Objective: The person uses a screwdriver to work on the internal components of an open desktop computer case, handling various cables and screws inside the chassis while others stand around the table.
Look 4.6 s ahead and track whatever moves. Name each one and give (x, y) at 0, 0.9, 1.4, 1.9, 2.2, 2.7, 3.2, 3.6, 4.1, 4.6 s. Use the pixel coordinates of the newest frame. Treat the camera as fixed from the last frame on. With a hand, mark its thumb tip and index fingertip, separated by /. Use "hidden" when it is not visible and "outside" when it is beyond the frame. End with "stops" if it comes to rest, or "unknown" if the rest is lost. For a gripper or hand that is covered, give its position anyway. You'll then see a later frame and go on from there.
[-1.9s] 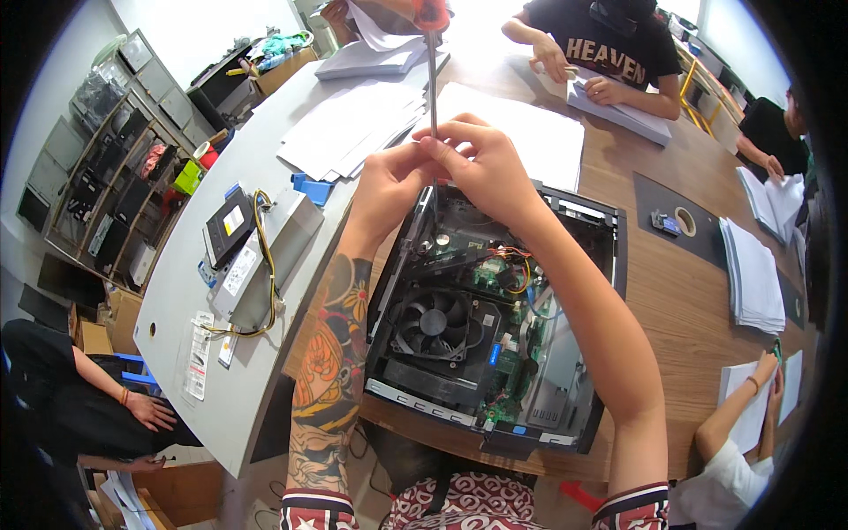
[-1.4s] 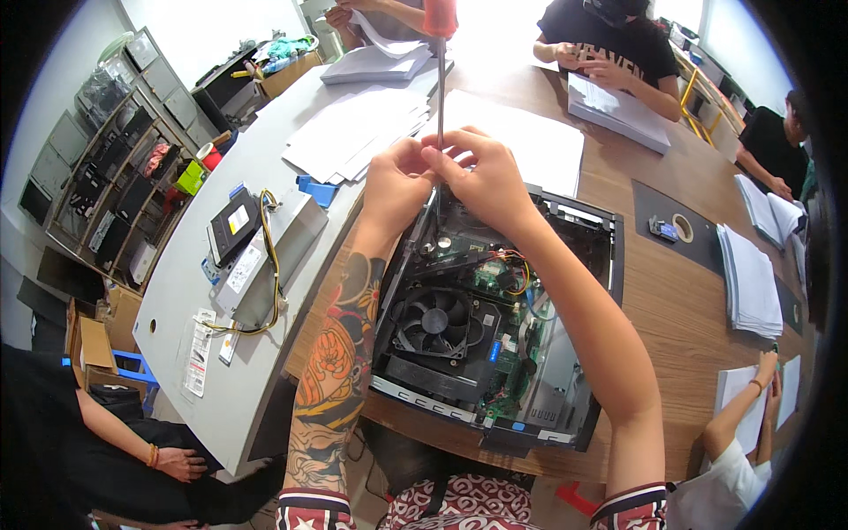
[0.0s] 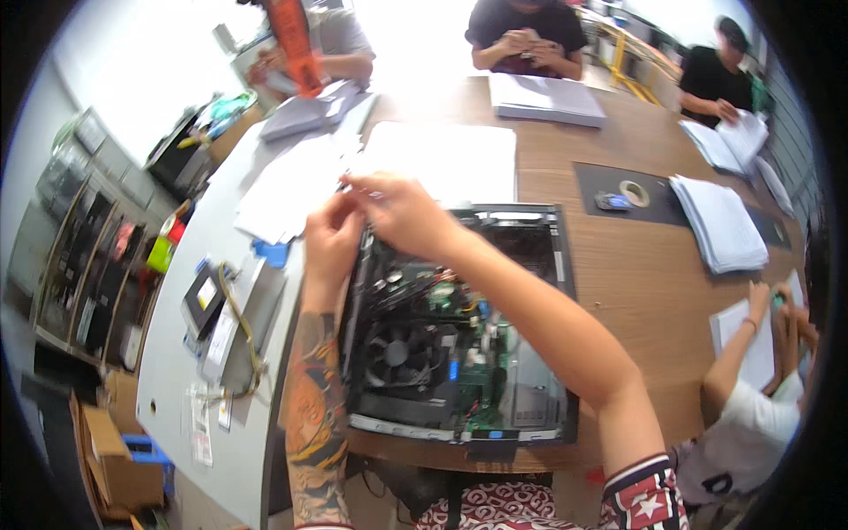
long screwdriver with orange and black handle: (330, 136) (326, 143) (326, 145) (324, 144) (324, 142) (324, 141) (327, 140) (323, 141) (319, 143) (308, 148)
left hand: (358, 208)/(363, 199) (349, 214)/(356, 199) (354, 214)/(361, 199) (355, 210)/(356, 194) (348, 211)/(353, 194) (346, 210)/(350, 197) (348, 209)/(349, 195) (346, 208)/(346, 195) (347, 209)/(344, 197) (344, 207)/(338, 200)
right hand: (356, 195)/(346, 179) (344, 203)/(342, 191) stops

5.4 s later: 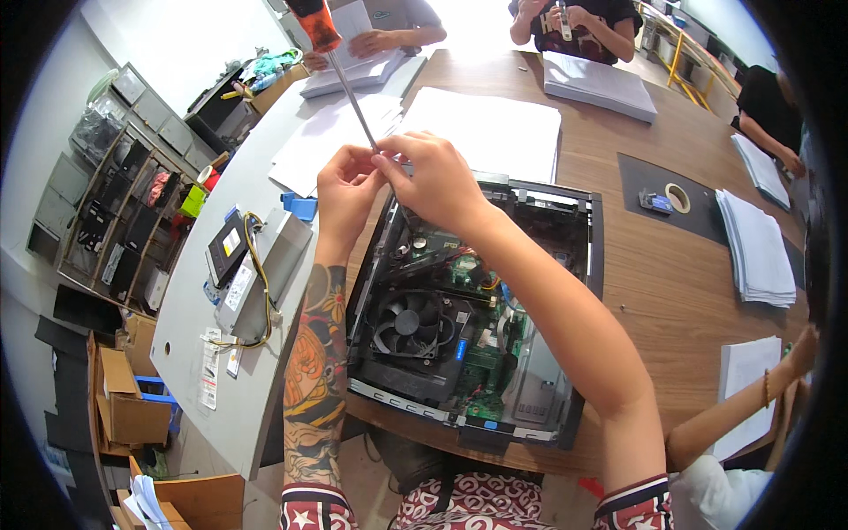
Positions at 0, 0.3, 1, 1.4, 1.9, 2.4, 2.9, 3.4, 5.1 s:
long screwdriver with orange and black handle: (354, 103) (353, 104) (353, 104) (351, 103) (355, 101) (354, 106) (364, 102) (379, 100) (363, 102)

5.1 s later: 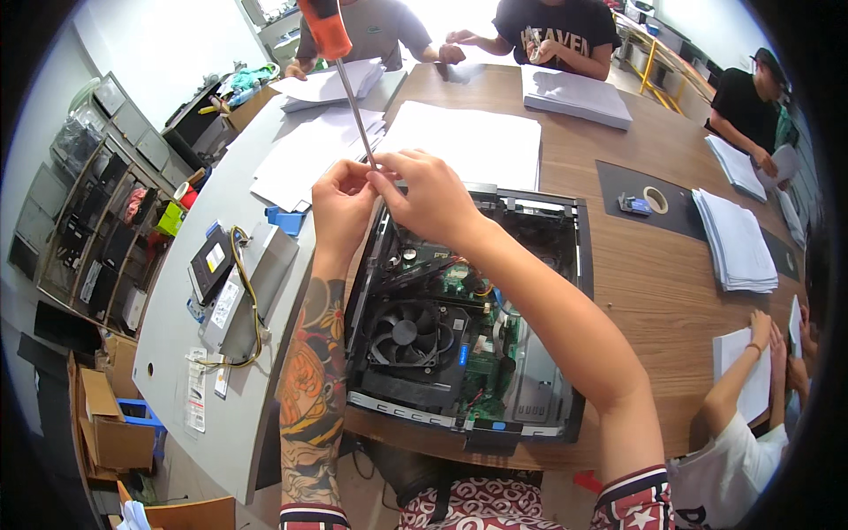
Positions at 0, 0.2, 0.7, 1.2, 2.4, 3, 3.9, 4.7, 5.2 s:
long screwdriver with orange and black handle: (356, 113) (359, 110) (356, 112) (352, 114) (350, 118) (369, 106) (345, 116) (380, 120) (369, 118)
left hand: (375, 176)/(378, 169) (376, 173)/(379, 164) (377, 174)/(381, 164) (382, 174)/(375, 175) outside/(683, 504) outside outside unknown
right hand: (378, 179)/(379, 165) (379, 178)/(379, 160) (377, 181)/(378, 164) (379, 176)/(380, 165) (364, 180)/(365, 183) (378, 173)/(377, 174) stops

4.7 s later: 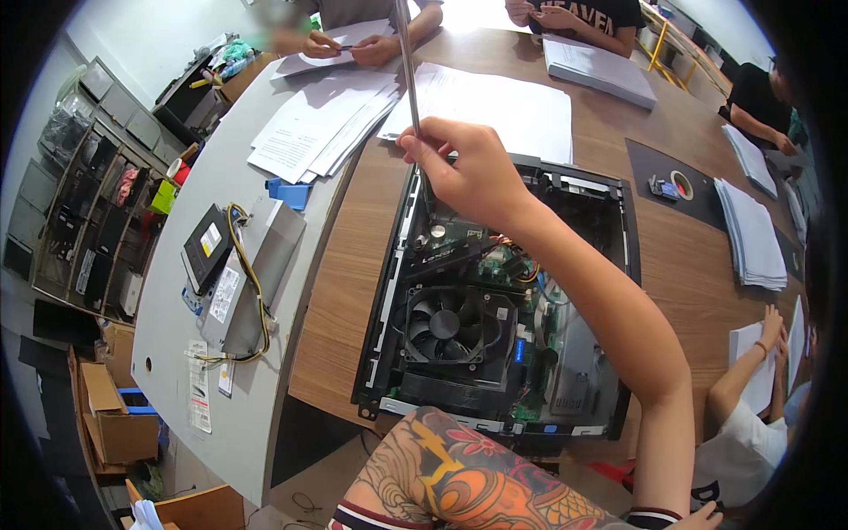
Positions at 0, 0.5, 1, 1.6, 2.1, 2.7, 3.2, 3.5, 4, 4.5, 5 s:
long screwdriver with orange and black handle: (409, 77) (398, 73) (376, 74) (394, 63) (345, 70) (377, 68) (398, 62) (393, 66) (411, 61) (394, 64) (392, 70)
right hand: (406, 146)/(405, 147) (402, 148)/(402, 146) (403, 148)/(401, 151) (413, 152)/(416, 155) (391, 162)/(391, 161) (402, 159)/(400, 145) (413, 157)/(416, 148) (410, 164)/(418, 154) (414, 158)/(416, 151) (412, 164)/(417, 157) (409, 168)/(415, 156)

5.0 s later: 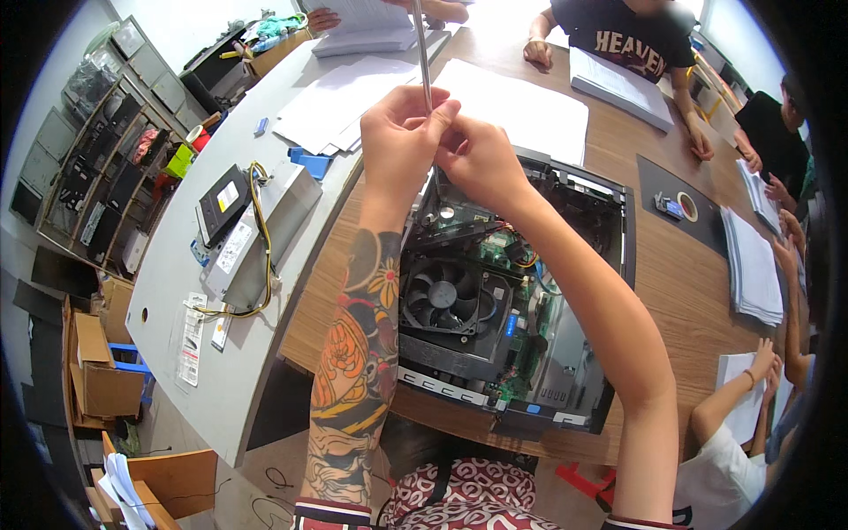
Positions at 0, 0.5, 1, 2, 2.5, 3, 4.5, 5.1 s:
long screwdriver with orange and black handle: (423, 57) (422, 54) (434, 57) (479, 64) (456, 67) (421, 68) (423, 65) (463, 70)
left hand: (456, 104)/(446, 92) (450, 93)/(433, 89) (441, 100)/(443, 103) (469, 108)/(477, 109) (453, 105)/(471, 97) (440, 104)/(453, 100) (436, 102)/(442, 104) (470, 99)/(462, 95)
right hand: (428, 147)/(434, 138) (418, 147)/(436, 147) (439, 150)/(445, 147) (457, 142)/(462, 140) (443, 139)/(449, 130) (432, 149)/(442, 142) (442, 152)/(449, 142) (445, 137)/(452, 130)

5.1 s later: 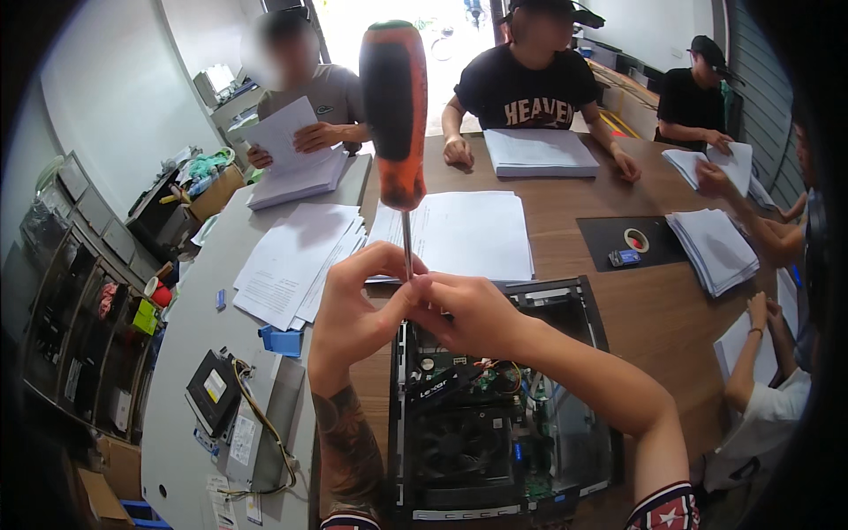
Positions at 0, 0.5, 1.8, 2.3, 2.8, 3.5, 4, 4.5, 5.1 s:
long screwdriver with orange and black handle: (407, 242) (404, 239) (379, 229) (385, 228) (373, 229) (398, 239) (411, 233) (367, 218) (375, 213)
left hand: (423, 278)/(415, 273) (416, 278)/(407, 274) (408, 268)/(381, 266) (409, 262)/(382, 264) (398, 274)/(399, 253) (400, 279)/(402, 260) (430, 271)/(407, 252) (392, 219)/(370, 196) (385, 210)/(373, 171)
right hand: (409, 313)/(413, 302) (412, 313)/(415, 301) (410, 322)/(407, 304) (411, 326)/(408, 306) (410, 327)/(406, 309) (410, 332)/(407, 307) (409, 324)/(405, 276) (394, 312)/(383, 226) (433, 237)/(379, 225)

